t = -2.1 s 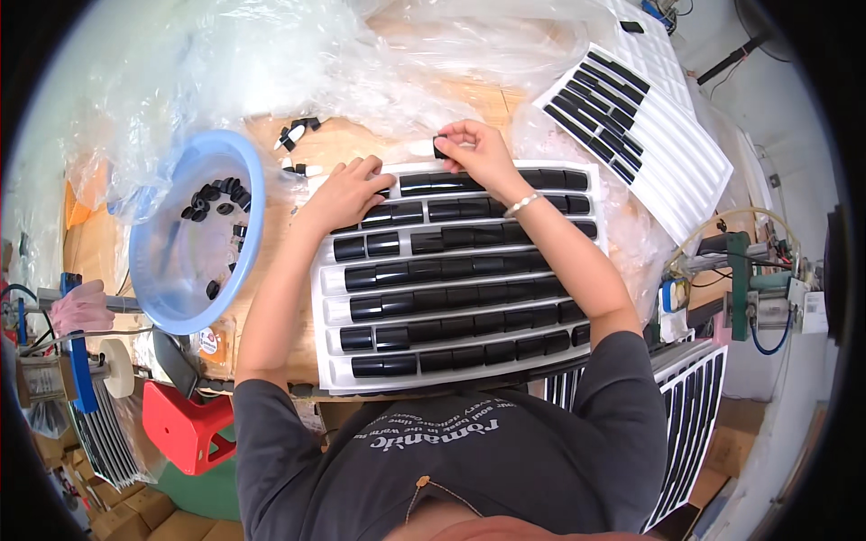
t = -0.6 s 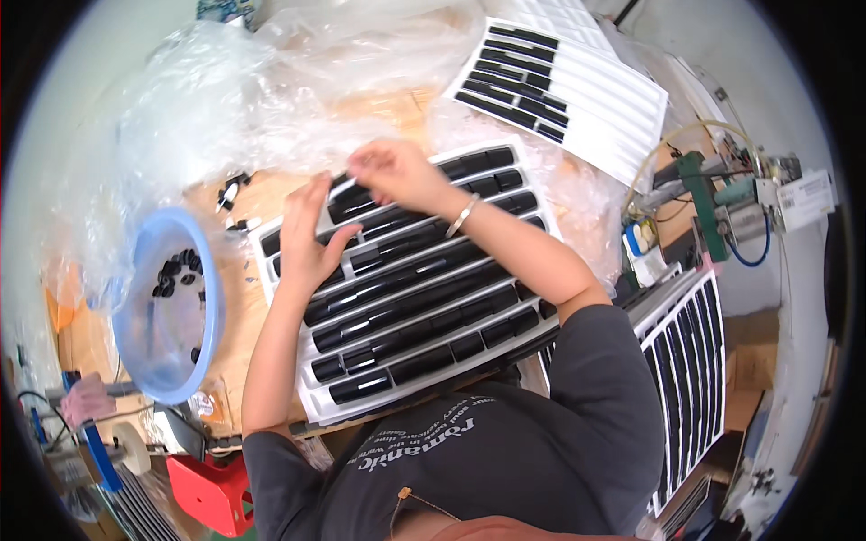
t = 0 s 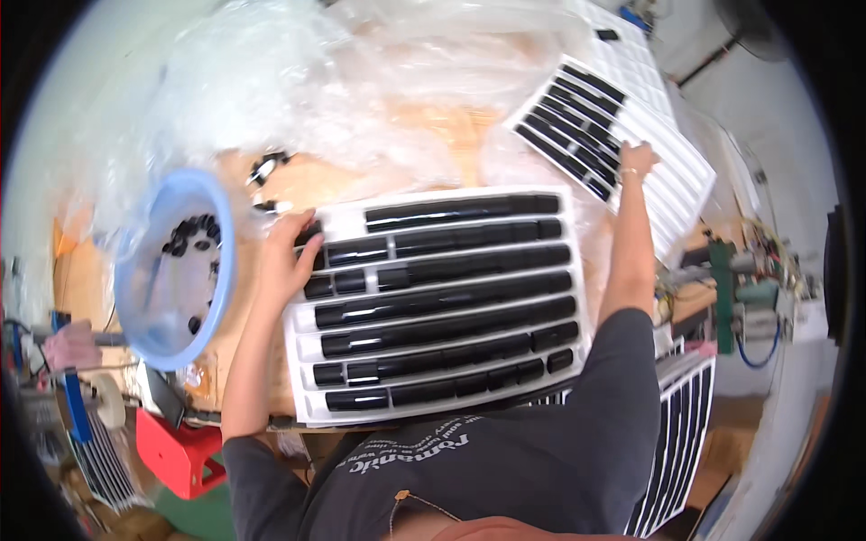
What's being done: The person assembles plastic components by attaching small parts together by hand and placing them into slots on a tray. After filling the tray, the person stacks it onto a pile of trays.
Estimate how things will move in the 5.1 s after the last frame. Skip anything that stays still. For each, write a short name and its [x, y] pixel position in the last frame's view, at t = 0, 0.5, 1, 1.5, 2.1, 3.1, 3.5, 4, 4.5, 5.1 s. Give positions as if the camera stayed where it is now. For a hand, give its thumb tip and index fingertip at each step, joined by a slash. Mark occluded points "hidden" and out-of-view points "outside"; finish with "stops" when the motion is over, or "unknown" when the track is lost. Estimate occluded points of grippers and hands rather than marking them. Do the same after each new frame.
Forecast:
glossy black tube cap: [317, 260] [317, 260] [317, 260] [317, 260] [311, 255] [353, 259] [440, 151] [625, 133] hidden hidden
black base with white tip: hidden hidden [317, 145] [330, 137] [344, 167] [427, 153] [461, 150] hidden hidden hidden
black base with white tip: hidden hidden [342, 161] [342, 161] [342, 161] [342, 161] [342, 161] [342, 161] [342, 161] [331, 190]
left hand: [316, 230]/[312, 206] [288, 184]/[285, 163] [286, 163]/[288, 151] [310, 196]/[318, 187] [307, 266]/[312, 245] [357, 271]/[351, 245] [374, 249]/[362, 205] [309, 301]/[344, 277] [311, 298]/[327, 276] [309, 296]/[308, 271]
right hand: [628, 138]/[638, 143] [327, 149]/[320, 141] [335, 134]/[341, 133] [328, 146]/[326, 135] [339, 180]/[344, 176] [370, 209]/[333, 219] [473, 155]/[476, 143] [637, 137]/[643, 146] [371, 147]/[352, 143] [332, 188]/[330, 171]

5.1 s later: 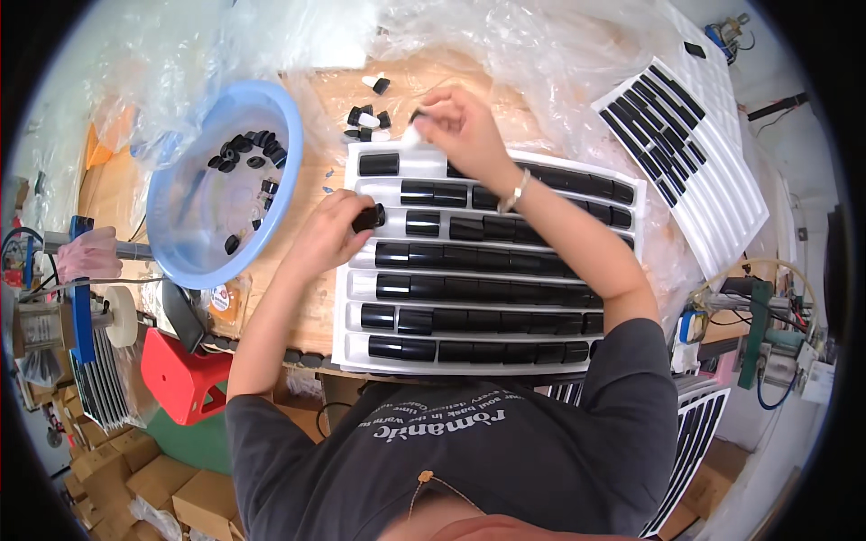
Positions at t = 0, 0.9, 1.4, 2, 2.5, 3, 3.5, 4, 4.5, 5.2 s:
glossy black tube cap: [368, 218] [400, 233] [435, 208] [705, 136] hidden hidden hidden hidden hidden hidden
glossy black tube cap: [391, 254] hidden hidden hidden [405, 252] [394, 251] [394, 244] [388, 245] [373, 250] [380, 253]
black base with white tip: [417, 126] [434, 229] [465, 211] hidden hidden hidden hidden hidden hidden hidden
black base with white tip: [377, 84] [377, 84] [377, 84] [377, 84] [377, 84] [370, 84] [411, 74] [470, 190] [444, 228] [415, 249]
left hand: [368, 230]/[374, 203] [396, 249]/[388, 207] [442, 230]/[447, 193] [392, 244]/[429, 233] [376, 279]/[407, 262] [374, 273]/[406, 257] [405, 238]/[440, 225] [382, 256]/[409, 247] [369, 266]/[388, 249] [379, 256]/[380, 232]
right hand: [420, 123]/[419, 106] [419, 174]/[381, 181] [464, 151]/[417, 173] [706, 134]/[711, 141] [699, 132]/[711, 138] [374, 90]/[367, 84] [415, 79]/[416, 59] [484, 193]/[474, 171] [455, 231]/[447, 209] [422, 262]/[411, 233]

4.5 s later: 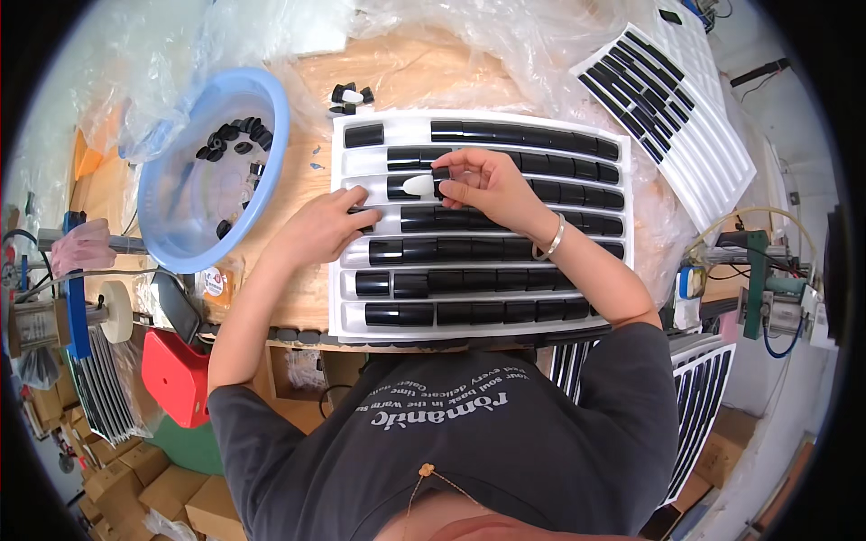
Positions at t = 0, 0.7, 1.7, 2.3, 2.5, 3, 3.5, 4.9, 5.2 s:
glossy black tube cap: [363, 216] [369, 211] [677, 91] hidden hidden hidden hidden hidden hidden
glossy black tube cap: [386, 252] [386, 252] [386, 252] [386, 252] [386, 252] [386, 252] [386, 254] [421, 237] [442, 162]
black base with white tip: [430, 184] [404, 203] hidden hidden hidden hidden hidden hidden hidden
black base with white tip: hidden hidden hidden hidden hidden [353, 93] [399, 65] [447, 242] [466, 155]
left hand: [359, 235]/[378, 216] [368, 217]/[368, 194] [394, 238]/[420, 222] [381, 283]/[417, 274] [393, 274]/[430, 259] [354, 268]/[363, 245] [374, 270]/[399, 250] [424, 238]/[430, 221] [416, 190]/[406, 156]
right hand: [442, 188]/[433, 169] [411, 219]/[398, 191] [673, 87]/[674, 89] [682, 91]/[686, 98] [680, 55]/[688, 58] [357, 105]/[355, 95] [397, 76]/[396, 64] [449, 180]/[401, 193] [476, 139]/[482, 123]

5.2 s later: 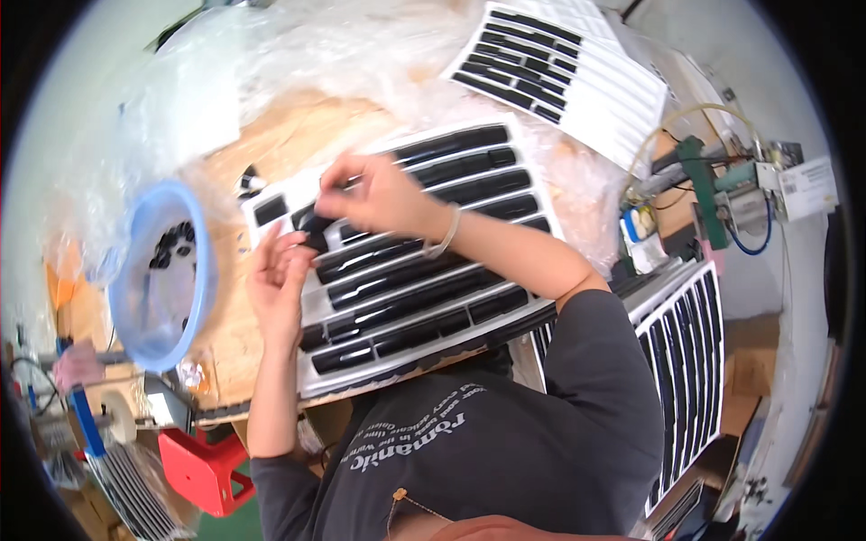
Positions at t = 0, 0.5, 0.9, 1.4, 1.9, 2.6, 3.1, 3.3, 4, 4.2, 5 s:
glossy black tube cap: [315, 226] [587, 50] hidden hidden hidden hidden hidden hidden hidden hidden hidden
glossy black tube cap: [313, 337] [313, 337] [313, 337] [313, 337] [313, 337] [313, 337] [313, 337] [313, 337] [296, 348] [292, 367] [224, 351]
glossy black tube cap: [342, 327] [338, 332] [332, 349] [312, 345] [244, 342] [242, 336] [292, 306] [294, 265] [586, 58] hidden hidden
black base with white tip: hidden hidden hidden hidden [240, 180] [249, 310] [313, 291] [314, 247] hidden hidden hidden
left hand: [306, 258]/[290, 230] [329, 354]/[358, 336] [332, 370]/[346, 354] [316, 362]/[312, 345] [248, 342]/[228, 331] [248, 335]/[241, 318] [307, 302]/[296, 282] [305, 281]/[282, 252] [302, 372]/[309, 351] [300, 386]/[301, 369] [223, 358]/[210, 352]
right hand: [332, 193]/[335, 175] [594, 49]/[603, 55] [590, 37]/[605, 38] [258, 227]/[254, 214] [247, 181]/[245, 170] [253, 308]/[250, 310] [267, 255]/[253, 275] [301, 235]/[304, 222] [592, 54]/[602, 60] [577, 49]/[587, 51] [244, 174]/[241, 167]

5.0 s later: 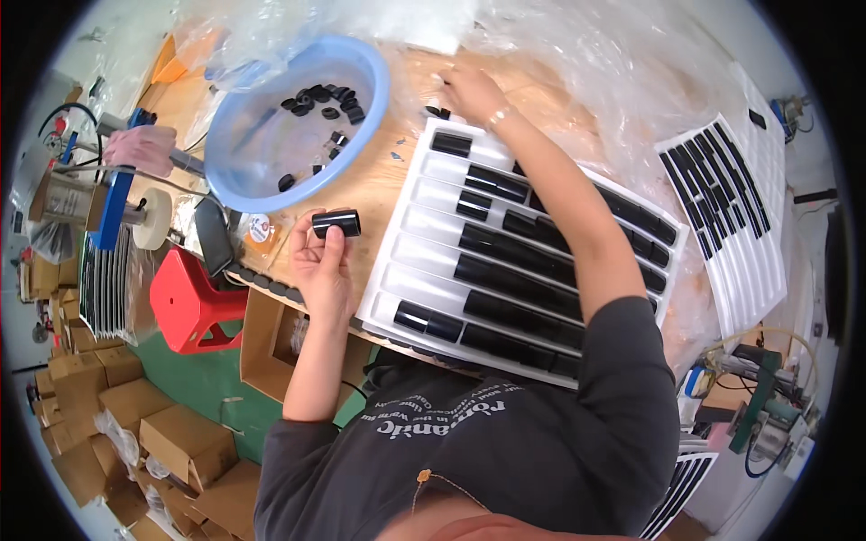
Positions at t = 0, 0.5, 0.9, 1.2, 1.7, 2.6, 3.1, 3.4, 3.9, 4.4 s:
glossy black tube cap: [336, 223] [374, 226] [410, 241] [448, 257] [475, 291] [491, 266] [488, 273] [495, 277] [502, 261] [713, 151]
black base with white tip: [442, 81] [422, 219] [440, 245] [482, 270] [497, 271] [527, 273] [531, 270] [533, 268] [536, 266] hidden
left hand: [334, 229]/[323, 215] [368, 234]/[364, 216] [408, 252]/[408, 232] [447, 266]/[448, 244] [517, 305]/[509, 296] [514, 286]/[510, 290] [515, 289]/[511, 292] [521, 301]/[520, 297] [525, 297]/[528, 285] [453, 289]/[473, 280]
right hand: [445, 91]/[445, 83] [434, 232]/[428, 208] [441, 254]/[436, 233] [473, 224]/[441, 217] [446, 257]/[433, 289] [552, 261]/[485, 248] [510, 243]/[482, 219] [527, 244]/[490, 211] [587, 213]/[518, 183] [723, 174]/[731, 171]

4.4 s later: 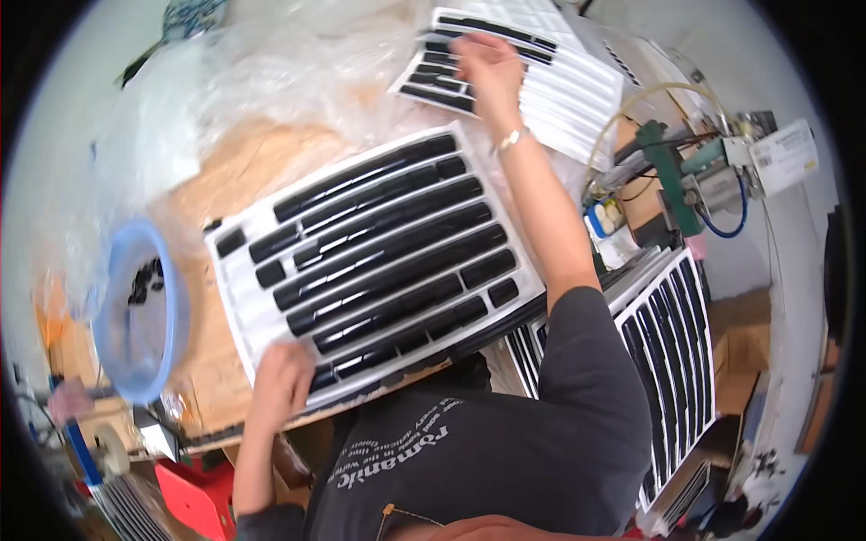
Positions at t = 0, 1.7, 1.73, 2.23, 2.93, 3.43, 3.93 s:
glossy black tube cap: hidden [269, 418] [269, 418] [247, 422] [283, 425] [275, 357] [565, 76]
black base with white tip: [212, 225] [223, 303] [232, 310] [279, 384] [326, 391] [317, 313] hidden
left hand: [306, 368]/[310, 352] [288, 424]/[288, 408] [286, 424]/[287, 408] [280, 409]/[254, 394] [314, 410]/[289, 392] [291, 331]/[273, 301] [213, 218]/[202, 221]
right hand: [458, 54]/[469, 41] [220, 304]/[220, 296] [229, 316]/[227, 306] [284, 396]/[265, 377] [277, 366]/[261, 373] [294, 314]/[287, 305] [552, 73]/[565, 77]

